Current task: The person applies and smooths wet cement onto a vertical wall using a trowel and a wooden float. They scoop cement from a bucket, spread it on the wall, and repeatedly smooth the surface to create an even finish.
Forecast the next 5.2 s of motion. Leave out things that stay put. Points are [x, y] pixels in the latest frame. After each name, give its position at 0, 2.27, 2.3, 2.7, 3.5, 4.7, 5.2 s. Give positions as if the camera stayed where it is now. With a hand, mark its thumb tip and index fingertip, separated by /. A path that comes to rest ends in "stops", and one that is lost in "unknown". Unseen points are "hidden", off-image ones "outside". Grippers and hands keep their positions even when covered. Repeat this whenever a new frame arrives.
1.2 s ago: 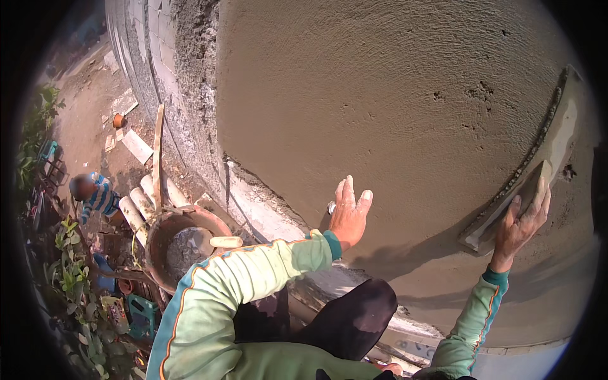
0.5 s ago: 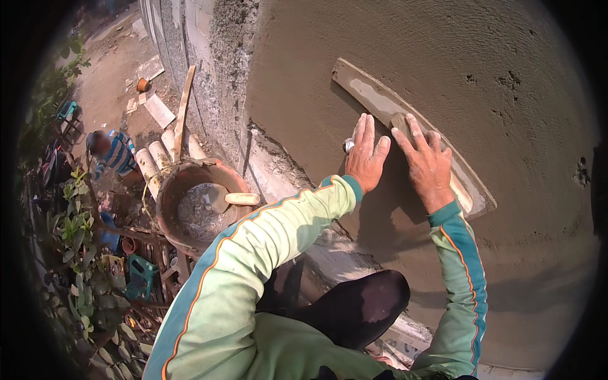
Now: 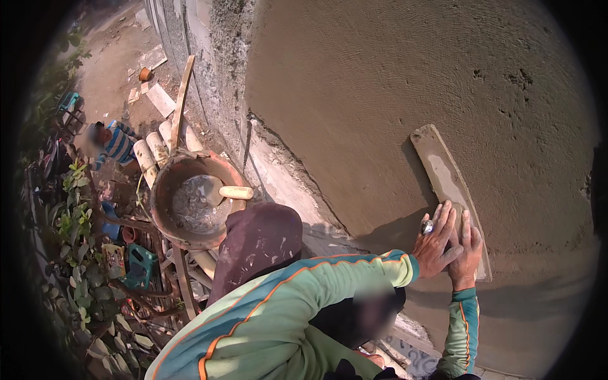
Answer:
long wooden plastering float: [458, 199] [464, 117] [477, 117] [418, 205] [585, 121] hidden [576, 220]
left hand: [460, 246]/[448, 208] [498, 172]/[458, 117] [510, 181]/[474, 118] [414, 308]/[463, 270] [396, 200]/[398, 139] [378, 170]/[372, 139] [405, 204]/[409, 161]
right hand: [450, 237]/[450, 219] [454, 166]/[472, 142] [464, 170]/[482, 146] [414, 228]/[410, 212] unknown

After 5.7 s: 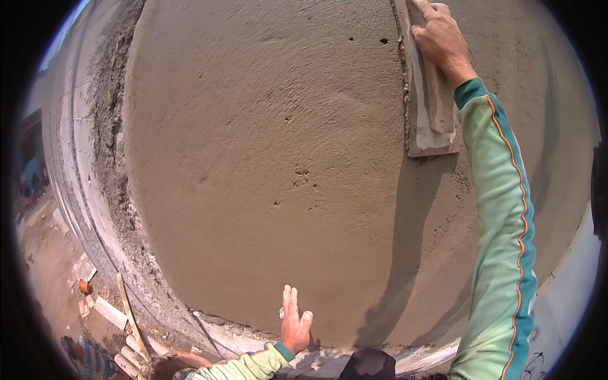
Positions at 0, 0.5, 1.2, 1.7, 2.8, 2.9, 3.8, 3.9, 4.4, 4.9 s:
long wooden plastering float: [427, 52] [407, 199] [344, 128] [364, 248] [399, 215] [371, 220] [274, 238] [268, 217] [322, 186] [256, 216]
left hand: [310, 314]/[293, 290] [315, 322]/[295, 287] [329, 321]/[304, 289] [334, 313]/[310, 279] [428, 257]/[407, 209] [400, 260]/[379, 214] [279, 246]/[248, 224] [268, 218]/[239, 198] [367, 222]/[312, 157] [352, 333]/[347, 309]
right hand: [415, 27]/outside [410, 229]/[406, 206] [346, 129]/[319, 103] [373, 273]/[358, 259] [384, 245]/[405, 218] [356, 250]/[375, 223] [278, 259]/[271, 238] [266, 232]/[263, 209] [338, 215]/[328, 192] [253, 230]/[236, 217]

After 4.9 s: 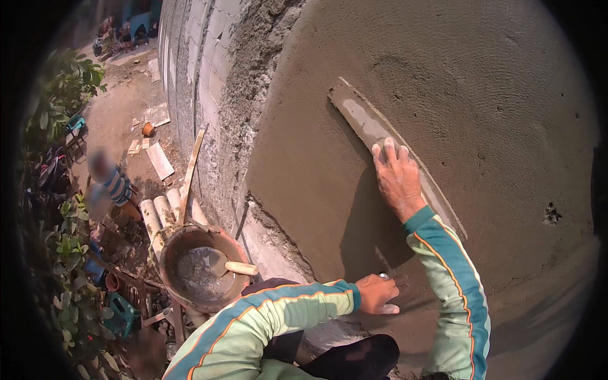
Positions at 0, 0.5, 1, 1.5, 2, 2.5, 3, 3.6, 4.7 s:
long wooden plastering float: [399, 157] [543, 115] [472, 126] [390, 194] [418, 135] [556, 165] [416, 130] [232, 160] [226, 186]
metal trowel with pale handle: [227, 265] [227, 265] [227, 265] [227, 265] [227, 265] [227, 265] [227, 265] [227, 265] [296, 248]
left hand: [391, 313]/[401, 289] [382, 286]/[382, 263] [402, 276]/[398, 233] [392, 261]/[378, 234] [424, 165]/[402, 136] [543, 177]/[555, 140] [404, 169]/[397, 136] [238, 169]/[224, 144] [221, 200]/[221, 175]
right hand: [388, 167]/[381, 145] [548, 98]/[545, 69] [468, 145]/[469, 110] [383, 216]/[383, 192] [379, 314]/[388, 296] [386, 320]/[390, 308] [373, 321]/[378, 311] [325, 274]/[322, 268] [317, 278]/[320, 258]

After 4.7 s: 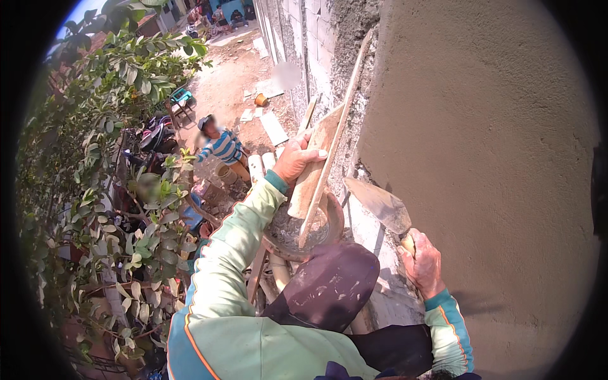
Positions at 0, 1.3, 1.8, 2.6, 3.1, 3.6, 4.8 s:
long wooden plastering float: [331, 142] [333, 140] [374, 95] [346, 136] [407, 110] [424, 189] [399, 211]
metal trowel with pale handle: [389, 215] [558, 228] [375, 243] [564, 193] [551, 237] [536, 235] [515, 177]
left hand: [323, 154]/[327, 133] [305, 181]/[316, 150] [372, 88]/[375, 79] [322, 168]/[331, 144] [345, 152]/[350, 119] [346, 188]/[368, 162] [405, 256]/[409, 250]
right hand: [402, 252]/[411, 231] [518, 259]/[530, 244] [403, 267]/[407, 251] [543, 238]/[542, 218] [515, 271]/[531, 259] [505, 274]/[525, 262] [507, 243]/[528, 221]

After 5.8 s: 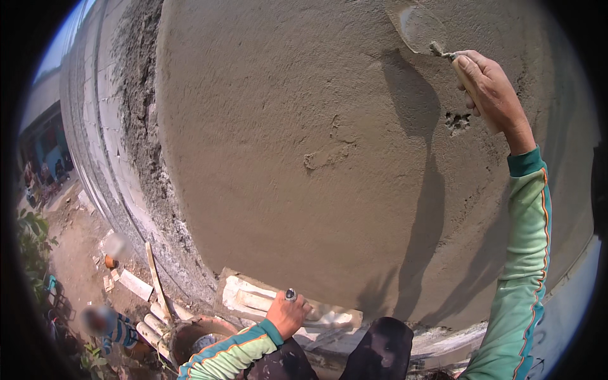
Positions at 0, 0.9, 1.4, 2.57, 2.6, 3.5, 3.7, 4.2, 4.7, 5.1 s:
long wooden plastering float: [283, 304] [163, 335] [191, 376] [199, 217] [203, 212] [242, 230] [186, 239] [147, 343] [143, 362] [116, 278]
metal trowel with pale handle: [429, 40] [270, 304] [222, 347] [379, 250] [373, 265] [496, 89] [517, 115] [220, 326] [226, 355] [271, 302]
left hand: [302, 312]/[304, 309] [171, 376]/[153, 359] outside [200, 271]/[182, 249] [201, 268]/[183, 245] [247, 276]/[231, 261] [205, 284]/[185, 271] [169, 373]/[148, 364] outside [137, 318]/[116, 308]
right hand: [459, 56]/[450, 64] [292, 302]/[291, 297] [233, 340]/[235, 340] [394, 268]/[387, 278] [384, 279]/[378, 290] [515, 109]/[522, 117] [523, 139]/[521, 144] [237, 324]/[237, 318] [242, 352]/[241, 348] [293, 325]/[288, 320]

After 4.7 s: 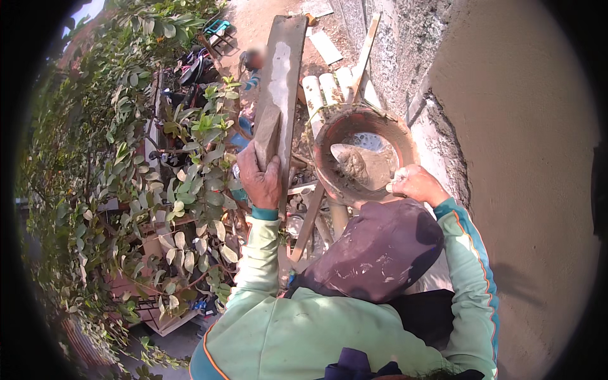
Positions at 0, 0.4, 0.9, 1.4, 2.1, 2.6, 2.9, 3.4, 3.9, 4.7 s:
long wooden plastering float: [275, 119] [321, 8] hidden hidden hidden hidden [552, 50] hidden hidden hidden
metal trowel with pale handle: [375, 173] [493, 198] hidden hidden [480, 172] [452, 177] [439, 179] [420, 157] hidden hidden
left hand: [275, 160]/[255, 142] [318, 67]/[292, 42] unknown
right hand: [393, 188]/[394, 181] [480, 245]/[479, 229] unknown

